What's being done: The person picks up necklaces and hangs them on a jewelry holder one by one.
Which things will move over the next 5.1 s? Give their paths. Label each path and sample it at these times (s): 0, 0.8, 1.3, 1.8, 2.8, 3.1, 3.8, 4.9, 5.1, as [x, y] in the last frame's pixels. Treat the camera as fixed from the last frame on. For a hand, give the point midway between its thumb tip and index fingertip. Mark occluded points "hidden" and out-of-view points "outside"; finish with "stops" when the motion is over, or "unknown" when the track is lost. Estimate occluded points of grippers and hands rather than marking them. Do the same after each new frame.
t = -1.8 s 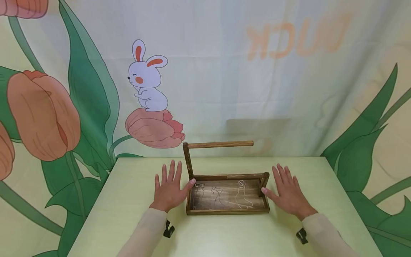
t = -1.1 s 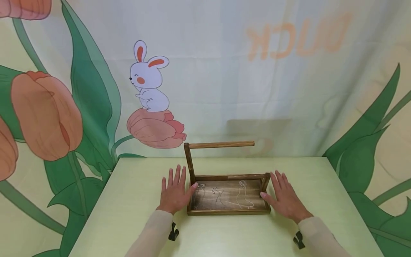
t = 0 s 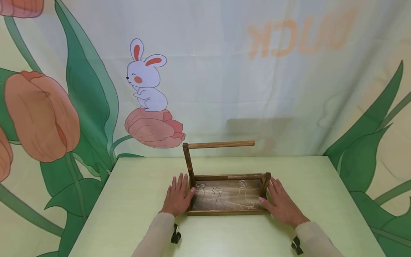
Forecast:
thin gold chain necklace: [243, 196] [243, 196] [243, 196] [243, 196] [243, 196] [243, 196] [243, 196] [242, 186] [241, 185]
right hand: [253, 182] [254, 185] [254, 186] [257, 188] [246, 189] [241, 186] [235, 183] [231, 187] [232, 188]

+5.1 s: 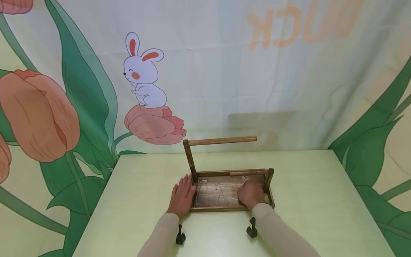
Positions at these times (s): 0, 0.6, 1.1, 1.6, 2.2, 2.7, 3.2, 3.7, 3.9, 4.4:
thin gold chain necklace: [244, 181] [243, 183] [243, 186] [243, 189] [241, 190] [236, 186] [229, 180] [224, 175] [223, 174] [223, 170]
right hand: [234, 184] [233, 180] [234, 177] [233, 176] [231, 177] [228, 170] [222, 161] [217, 153] [217, 151] [217, 147]

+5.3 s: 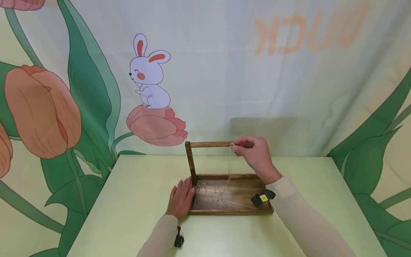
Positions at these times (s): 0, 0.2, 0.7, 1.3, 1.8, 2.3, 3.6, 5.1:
thin gold chain necklace: [231, 163] [233, 162] [239, 160] [249, 158] [252, 157] [256, 157] [258, 154] [250, 155]
right hand: [224, 143] [227, 142] [233, 141] [241, 138] [245, 138] [249, 137] [253, 132] [245, 132]

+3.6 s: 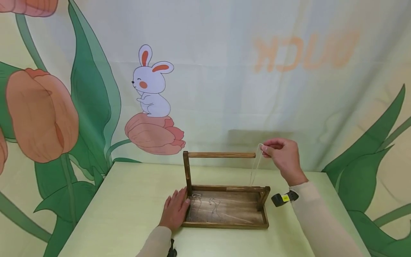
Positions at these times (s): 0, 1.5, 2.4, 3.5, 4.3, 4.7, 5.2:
thin gold chain necklace: [256, 166] [248, 166] [239, 167] [223, 167] [213, 166] [207, 165] [204, 164]
right hand: [251, 144] [243, 143] [234, 144] [217, 144] [206, 142] [201, 141] [196, 141]

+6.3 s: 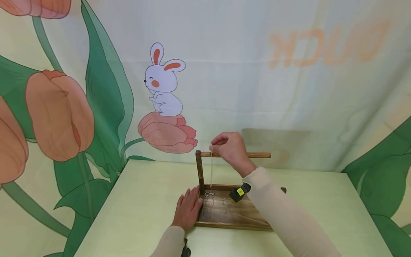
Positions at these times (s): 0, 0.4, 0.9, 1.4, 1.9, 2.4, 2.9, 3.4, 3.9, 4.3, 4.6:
right hand: [205, 144] [204, 146] [204, 148] [204, 148] [206, 150] [214, 162] [217, 191] [226, 191] [224, 196] [219, 198] [224, 204]

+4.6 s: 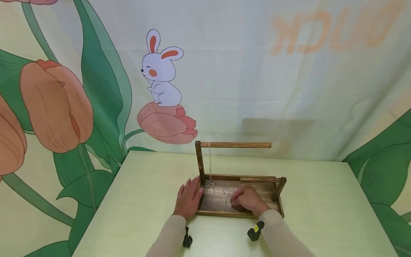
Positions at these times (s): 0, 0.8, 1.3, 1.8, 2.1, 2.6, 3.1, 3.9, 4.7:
thin silver chain necklace: [227, 196] [227, 196] [228, 196] [226, 197] [224, 194] [225, 185] [228, 188] [229, 178] [231, 169]
right hand: [224, 194] [228, 199] [227, 189] [220, 184] [217, 178] [217, 167] [216, 168] [219, 157] [222, 148]

